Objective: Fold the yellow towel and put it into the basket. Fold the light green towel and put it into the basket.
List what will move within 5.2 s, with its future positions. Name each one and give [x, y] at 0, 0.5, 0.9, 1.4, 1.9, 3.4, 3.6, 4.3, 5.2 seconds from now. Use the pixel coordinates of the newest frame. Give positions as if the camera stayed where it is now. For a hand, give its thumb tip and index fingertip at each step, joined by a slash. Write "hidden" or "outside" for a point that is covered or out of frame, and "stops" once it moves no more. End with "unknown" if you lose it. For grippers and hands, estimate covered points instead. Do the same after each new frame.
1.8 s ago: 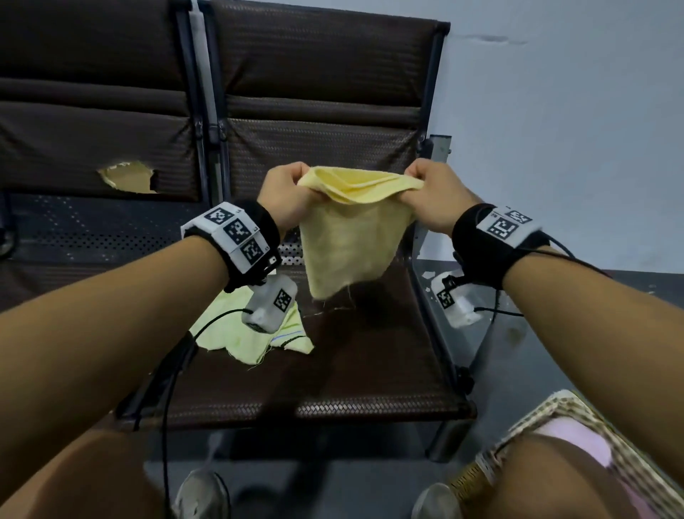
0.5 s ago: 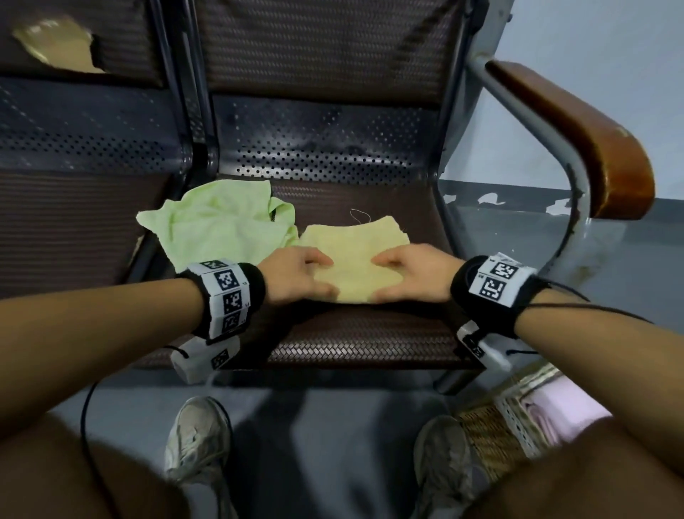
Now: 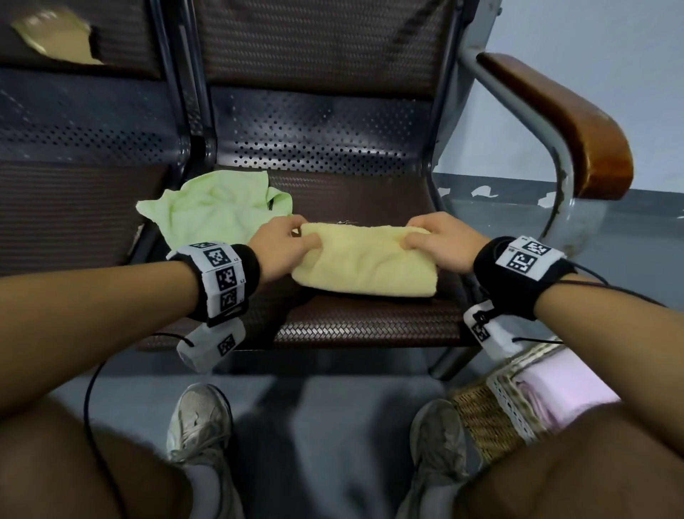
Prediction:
yellow towel: [366, 260] [363, 270] [386, 278] [429, 237] [665, 419] hidden hidden hidden hidden
light green towel: [216, 209] [216, 209] [216, 209] [216, 209] [216, 209] [216, 209] [206, 211] [276, 186] [308, 193]
left hand: [322, 239]/[315, 245] [332, 242]/[303, 259] [364, 247]/[357, 223] [417, 272]/[402, 246] [648, 426]/[621, 401] [281, 253]/[278, 241] [254, 262]/[240, 248] [279, 154]/[274, 149] [287, 105]/[306, 122]
right hand: [401, 241]/[406, 250] [382, 256]/[401, 266] [374, 260]/[385, 225] [462, 185]/[450, 186] outside [292, 236]/[286, 234] [280, 259]/[279, 242] [314, 170]/[317, 168] [346, 254]/[352, 253]

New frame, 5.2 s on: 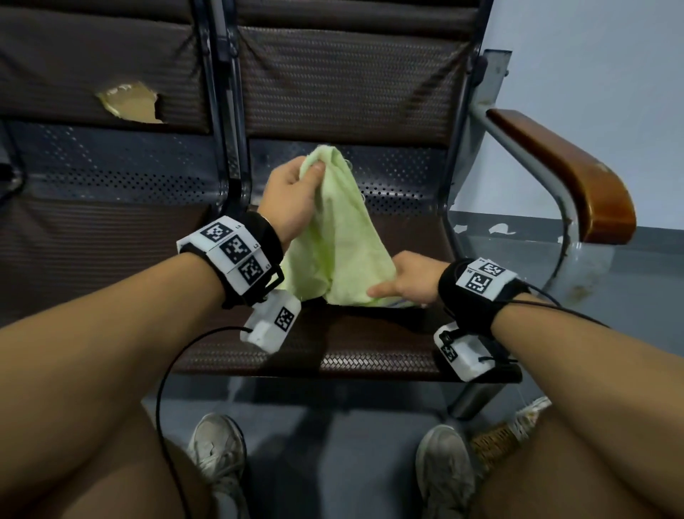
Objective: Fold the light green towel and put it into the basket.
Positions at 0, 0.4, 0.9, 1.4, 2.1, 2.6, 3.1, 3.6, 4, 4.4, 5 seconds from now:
light green towel: [337, 241] [327, 242] [351, 238] [354, 234] [360, 272] [363, 274] [376, 184] [376, 270] [370, 286] [368, 294] [368, 284]
left hand: [319, 163]/[333, 176] [301, 179]/[291, 179] [286, 173]/[284, 182] [290, 159]/[282, 162] [384, 218]/[386, 236] [356, 234]/[363, 230] [341, 111]/[353, 104] [334, 260]/[339, 253] [334, 258]/[332, 259] [348, 278]/[343, 271] [329, 275]/[326, 276]
right hand: [366, 290]/[371, 288] [378, 275]/[387, 277] [411, 226]/[442, 225] [427, 222]/[443, 241] [371, 221]/[359, 228] [375, 238]/[376, 247] [426, 128]/[426, 133] [410, 256]/[395, 250] [405, 258]/[397, 254] [388, 264]/[388, 264] [405, 271]/[411, 279]

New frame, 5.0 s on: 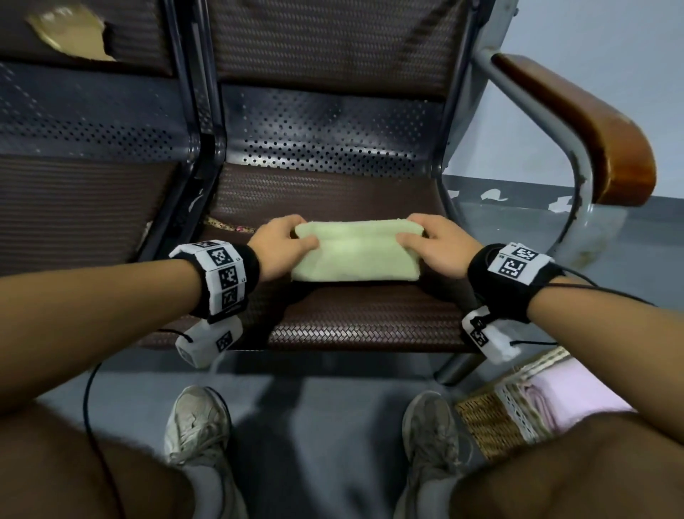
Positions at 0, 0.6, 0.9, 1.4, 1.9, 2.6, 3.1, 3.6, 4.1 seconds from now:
light green towel: [357, 250] [361, 260] [405, 243] [632, 324] outside outside outside hidden hidden
wicker basket with lid: [534, 405] [534, 405] [534, 405] [534, 405] [534, 405] [589, 471] [674, 467] outside [662, 475]
left hand: [315, 240]/[311, 242] [337, 242]/[318, 253] [413, 207]/[403, 191] [628, 350]/[632, 329] outside [608, 323]/[596, 327] [678, 272]/[647, 303] [615, 342]/[612, 343] [560, 381]/[548, 379]
right hand: [398, 236]/[404, 245] [404, 256]/[412, 265] [403, 225]/[411, 183] outside/[667, 283] outside outside outside outside outside

